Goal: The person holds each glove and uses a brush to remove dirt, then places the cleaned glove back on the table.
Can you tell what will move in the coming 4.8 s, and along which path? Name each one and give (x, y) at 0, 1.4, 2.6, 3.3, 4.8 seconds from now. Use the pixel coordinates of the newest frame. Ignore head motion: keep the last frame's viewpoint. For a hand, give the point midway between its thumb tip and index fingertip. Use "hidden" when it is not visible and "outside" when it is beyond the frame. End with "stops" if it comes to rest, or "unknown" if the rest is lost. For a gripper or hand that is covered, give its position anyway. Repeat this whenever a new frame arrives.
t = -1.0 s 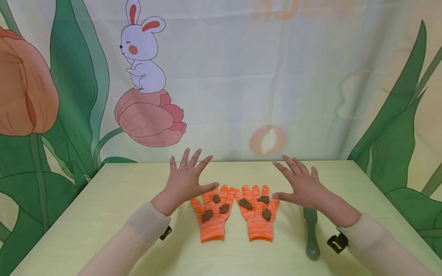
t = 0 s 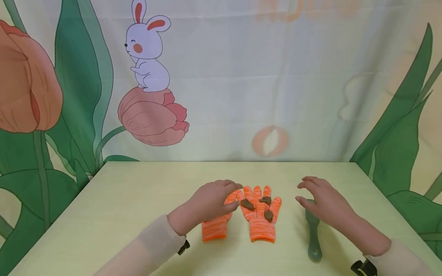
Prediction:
green cleaning brush: (314, 230) (313, 229) (312, 213) (290, 217) (293, 207)
left hand: (233, 189) (257, 241) (258, 245) (259, 249) unknown
right hand: (284, 188) (298, 220) (303, 210) (281, 211) (285, 204)

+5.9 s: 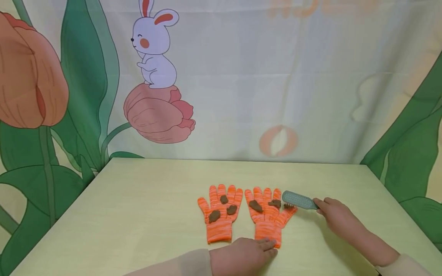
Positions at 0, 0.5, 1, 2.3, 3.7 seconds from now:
green cleaning brush: (310, 204) (319, 196) (293, 203) (294, 204) (298, 202)
rounded brown dirt clump: (289, 206) (296, 197) hidden hidden hidden
right hand: (299, 200) (306, 193) (285, 198) stops

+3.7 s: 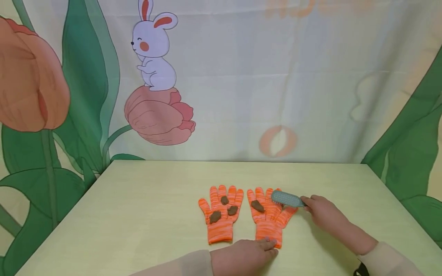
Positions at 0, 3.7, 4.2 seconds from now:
green cleaning brush: (298, 202) (313, 198) (313, 194)
right hand: (288, 198) (301, 193) (300, 192)

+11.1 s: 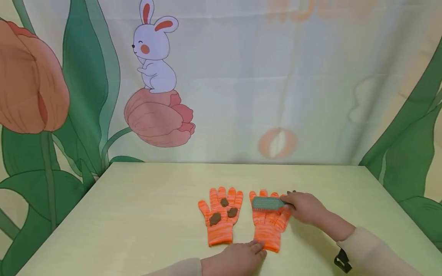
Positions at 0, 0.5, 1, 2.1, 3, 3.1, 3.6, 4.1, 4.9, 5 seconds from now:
green cleaning brush: (280, 203) (286, 185) (285, 187) (312, 214) (329, 229) (327, 229) (329, 226) (331, 227) (336, 222) (337, 224)
orange knit glove: (269, 220) (269, 220) (269, 220) (269, 219) (270, 218) (270, 218) (271, 214) (266, 216) (275, 190) (275, 207)
elongated brown dirt clump: (262, 200) (264, 196) (267, 190) (268, 187) stops
broad brown dirt clump: hidden hidden hidden hidden hidden hidden hidden (271, 219) (273, 188) (275, 210)
long flat brown dirt clump: hidden hidden hidden hidden hidden hidden hidden hidden (285, 183) (280, 199)
left hand: (257, 252) (257, 252) (257, 252) (256, 242) (265, 237) (265, 237) (263, 225) (262, 197) (255, 186) (251, 201)
right hand: (270, 197) (274, 185) (275, 185) (301, 209) (316, 222) (316, 222) (317, 218) (320, 219) (325, 215) (325, 216)

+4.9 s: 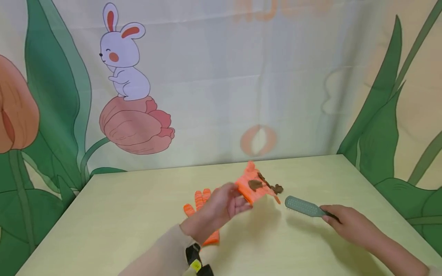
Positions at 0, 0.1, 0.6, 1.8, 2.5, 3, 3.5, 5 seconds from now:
green cleaning brush: (316, 211) (317, 212) (313, 216) (275, 226) (277, 227) (276, 221) (297, 213) (294, 220)
orange knit glove: (256, 186) (258, 203) (256, 222) (257, 215) (258, 216) (256, 216) (259, 217) (253, 217)
broad brown dirt clump: (255, 185) (258, 206) (256, 234) hidden hidden (259, 228) (266, 214) (295, 227)
long flat brown dirt clump: (263, 179) (261, 195) (254, 206) stops
left hand: (237, 184) (234, 199) (250, 254) (249, 246) (250, 249) (250, 249) (249, 248) (245, 249)
right hand: (305, 205) (306, 205) (302, 209) (267, 218) (270, 216) (270, 213) (284, 208) (283, 210)

